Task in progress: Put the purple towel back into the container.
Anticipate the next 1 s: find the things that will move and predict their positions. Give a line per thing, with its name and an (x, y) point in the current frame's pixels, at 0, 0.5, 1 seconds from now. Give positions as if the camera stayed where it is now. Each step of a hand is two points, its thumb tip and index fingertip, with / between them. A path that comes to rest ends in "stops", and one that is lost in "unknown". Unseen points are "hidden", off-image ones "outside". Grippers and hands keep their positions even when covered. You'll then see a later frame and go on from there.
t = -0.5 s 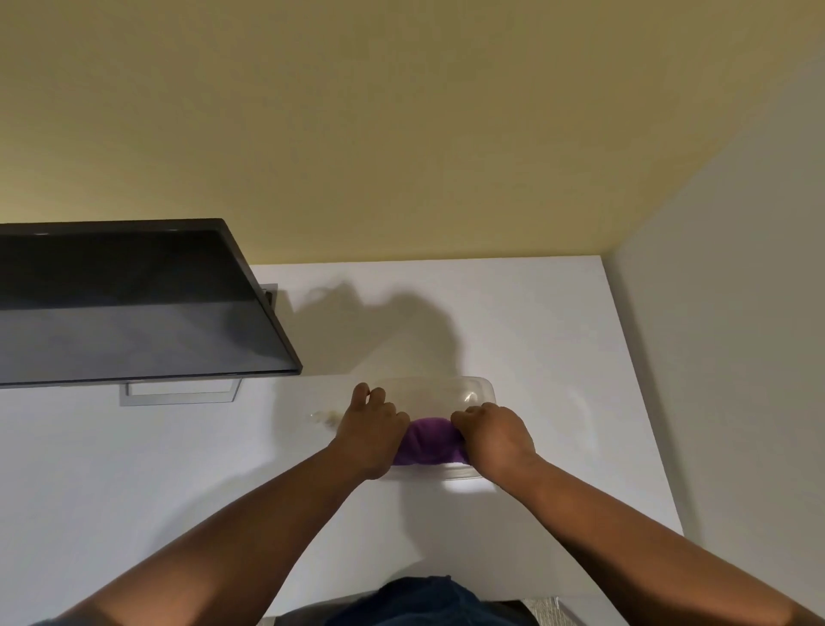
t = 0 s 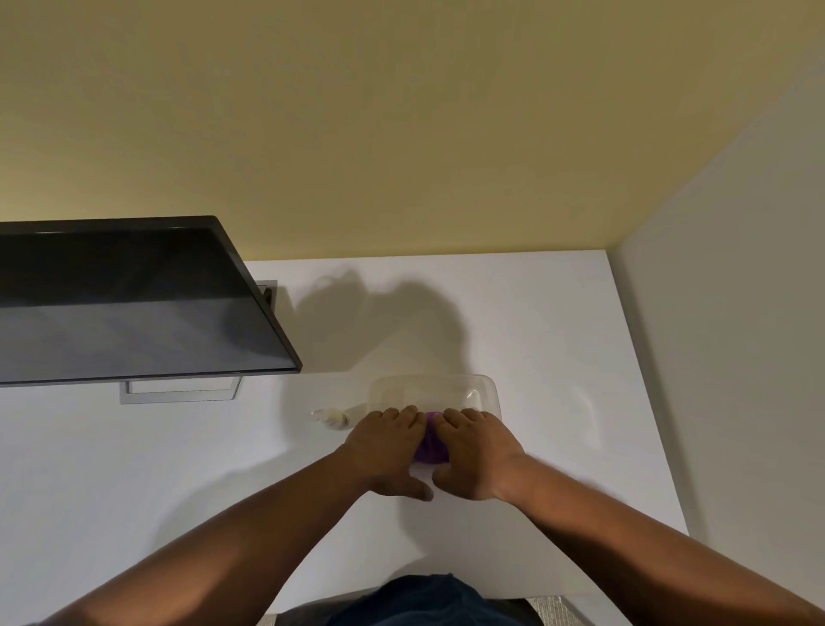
left hand: (432, 488)/(420, 423) (403, 484)/(426, 435) (396, 481)/(420, 442)
right hand: (434, 466)/(438, 429) (437, 481)/(437, 443) (459, 470)/(453, 447)

